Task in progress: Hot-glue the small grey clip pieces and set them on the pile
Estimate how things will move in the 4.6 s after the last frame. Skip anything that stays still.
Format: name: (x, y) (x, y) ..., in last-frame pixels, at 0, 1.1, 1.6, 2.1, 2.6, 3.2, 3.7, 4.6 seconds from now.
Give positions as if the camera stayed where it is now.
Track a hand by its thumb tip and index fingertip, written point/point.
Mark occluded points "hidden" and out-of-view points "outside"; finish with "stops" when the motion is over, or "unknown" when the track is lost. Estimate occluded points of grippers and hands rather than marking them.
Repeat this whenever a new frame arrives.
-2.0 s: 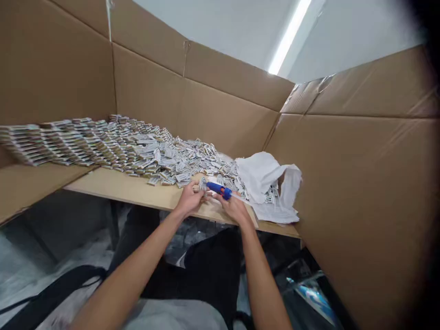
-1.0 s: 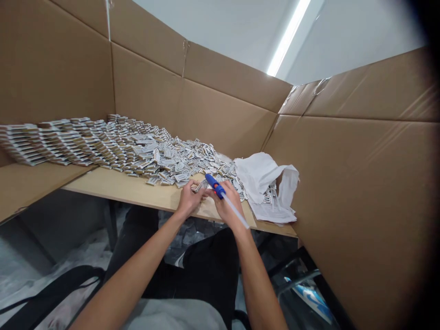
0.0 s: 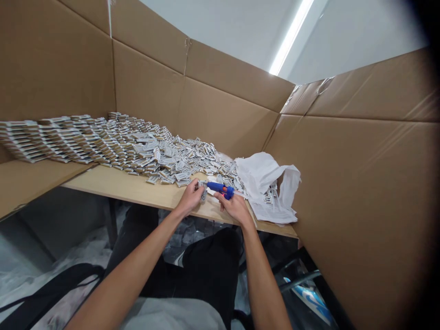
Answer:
blue hot glue gun: (221, 189) (215, 191) (249, 177) (257, 175) (247, 182) (248, 188) (247, 185) (231, 185)
left hand: (205, 186)/(202, 189) (205, 186)/(202, 189) (204, 188)/(202, 190) (161, 149)/(160, 144) (188, 166)/(187, 169) (224, 192)/(223, 187) unknown
right hand: (215, 192)/(221, 205) (209, 194)/(213, 199) (238, 178)/(239, 186) (251, 177)/(245, 184) (236, 186)/(239, 187) (239, 193)/(241, 193) (240, 188)/(239, 188) (226, 190)/(225, 189)

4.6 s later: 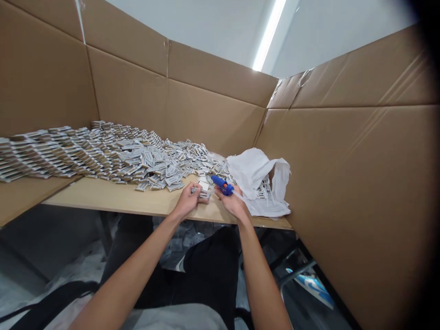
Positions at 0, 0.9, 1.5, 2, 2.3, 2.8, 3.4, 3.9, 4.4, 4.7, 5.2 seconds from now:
blue hot glue gun: (222, 185) (213, 187) (214, 186) (220, 191) (217, 192) (216, 192) (217, 193) (212, 193) (221, 184) (229, 184) (219, 192)
right hand: (217, 190)/(217, 189) (210, 192)/(212, 192) (207, 188)/(213, 191) (212, 194)/(217, 197) (211, 197)/(214, 198) (209, 198)/(214, 200) (210, 197)/(215, 200) (207, 198)/(212, 202) (213, 186)/(220, 192) (219, 186)/(225, 192) (211, 196)/(221, 203)

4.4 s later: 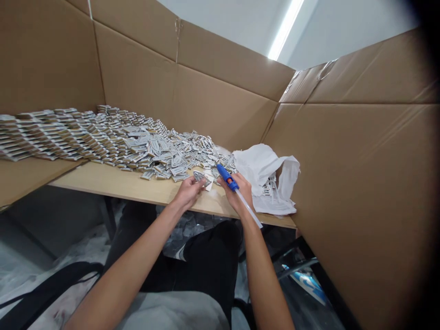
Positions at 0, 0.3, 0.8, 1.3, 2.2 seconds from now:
blue hot glue gun: (228, 178) (235, 178) (224, 186) (221, 186) (219, 186)
right hand: (219, 179)/(225, 186) (225, 179)/(231, 186) (217, 189)/(225, 197) (214, 189)/(223, 197) (212, 189)/(221, 198)

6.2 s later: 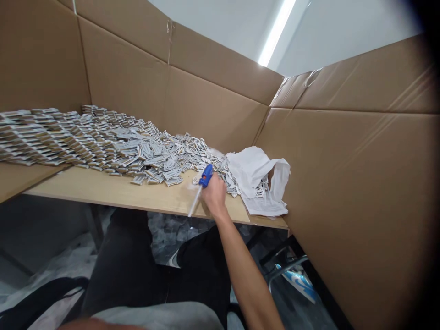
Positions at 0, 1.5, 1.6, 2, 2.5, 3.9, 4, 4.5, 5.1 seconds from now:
blue hot glue gun: (206, 176) (215, 182) (220, 181) (229, 183) (225, 182) (219, 182) (219, 182) (223, 182) (215, 183)
right hand: (207, 184)/(209, 180) (216, 190)/(214, 185) (217, 189)/(217, 184) (220, 189)/(224, 188) (216, 186)/(216, 185) (207, 187)/(211, 186) (208, 187)/(212, 186) (215, 187)/(218, 186) (210, 191)/(213, 190)

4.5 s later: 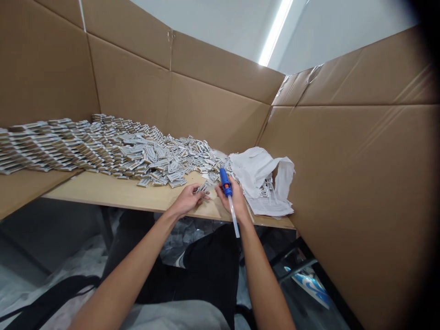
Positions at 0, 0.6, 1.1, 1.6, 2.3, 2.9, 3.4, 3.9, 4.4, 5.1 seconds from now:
blue hot glue gun: (225, 182) (218, 183) (212, 185) (227, 184) (216, 189) (217, 190) (212, 191) (221, 188) (218, 191) (218, 192)
left hand: (211, 193)/(209, 191) (209, 199)/(212, 191) (211, 190)/(207, 191) (205, 185)/(200, 189) (208, 191)/(204, 190) (207, 192)/(205, 190) (209, 190)/(205, 191) (205, 186)/(199, 185) (204, 186)/(195, 181) (203, 187)/(196, 183)
right hand: (217, 187)/(221, 186) (213, 191)/(216, 190) (210, 190)/(212, 188) (220, 188)/(219, 196) (211, 194)/(216, 201) (211, 193)/(217, 202) (209, 196)/(211, 198) (215, 191)/(219, 195) (214, 196)/(219, 200) (212, 196)/(219, 202)

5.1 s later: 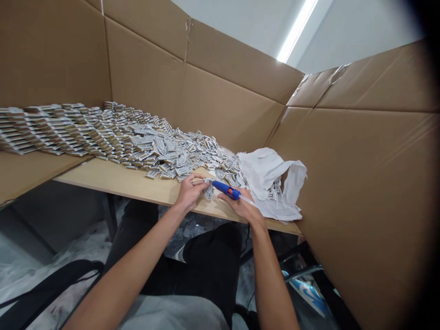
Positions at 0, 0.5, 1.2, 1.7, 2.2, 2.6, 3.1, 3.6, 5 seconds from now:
blue hot glue gun: (226, 190) (225, 191) (246, 184) (244, 184) (223, 189) (237, 188) (244, 181) (235, 181) (227, 183)
bunch of grey clip pieces: (208, 189) (209, 189) (184, 171) (154, 120) hidden hidden hidden hidden hidden
bunch of grey clip pieces: hidden hidden hidden hidden hidden hidden (212, 175) (214, 183) (213, 189)
left hand: (212, 183)/(205, 178) (212, 184)/(204, 179) (187, 165)/(183, 159) (161, 124)/(158, 120) (215, 174)/(218, 175) (220, 183)/(221, 177) (219, 175)/(216, 178) (222, 192)/(219, 184) (223, 191)/(221, 188)
right hand: (220, 194)/(226, 200) (218, 195)/(223, 200) (237, 187)/(242, 193) (237, 187)/(243, 193) (222, 199)/(223, 192) (234, 198)/(232, 194) (236, 184)/(235, 183) (225, 182)/(225, 184) (220, 185)/(220, 187)

